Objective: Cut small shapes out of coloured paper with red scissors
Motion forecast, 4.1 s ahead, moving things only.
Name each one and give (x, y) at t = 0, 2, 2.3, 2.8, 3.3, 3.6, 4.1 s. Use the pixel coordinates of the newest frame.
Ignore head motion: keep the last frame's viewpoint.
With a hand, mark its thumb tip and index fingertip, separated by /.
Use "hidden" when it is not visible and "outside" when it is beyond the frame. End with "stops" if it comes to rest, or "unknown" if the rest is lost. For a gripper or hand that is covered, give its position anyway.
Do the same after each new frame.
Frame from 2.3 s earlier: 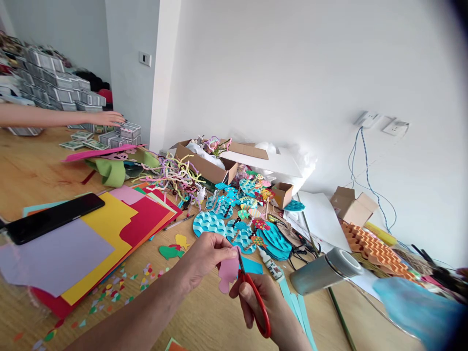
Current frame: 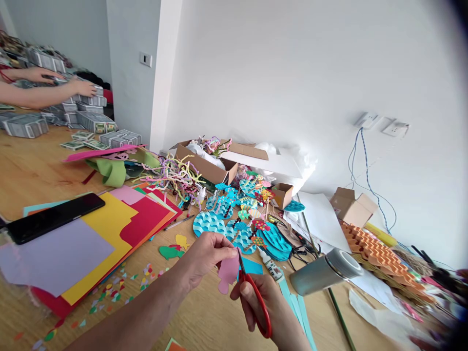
red-handled scissors: (249, 287) outside (290, 301) (275, 278) (256, 285) (245, 288) (246, 286)
pink paper shape: (229, 269) (239, 267) (241, 268) (244, 252) (228, 230) (227, 230) (230, 235)
left hand: (239, 251)/(235, 254) (256, 279)/(255, 277) (253, 278)/(253, 275) (246, 258)/(242, 253) (238, 239)/(236, 242) (238, 237)/(235, 240) (241, 243)/(239, 248)
right hand: (241, 278)/(230, 300) (275, 350)/outside (266, 291)/(267, 289) (256, 264)/(257, 263) unknown

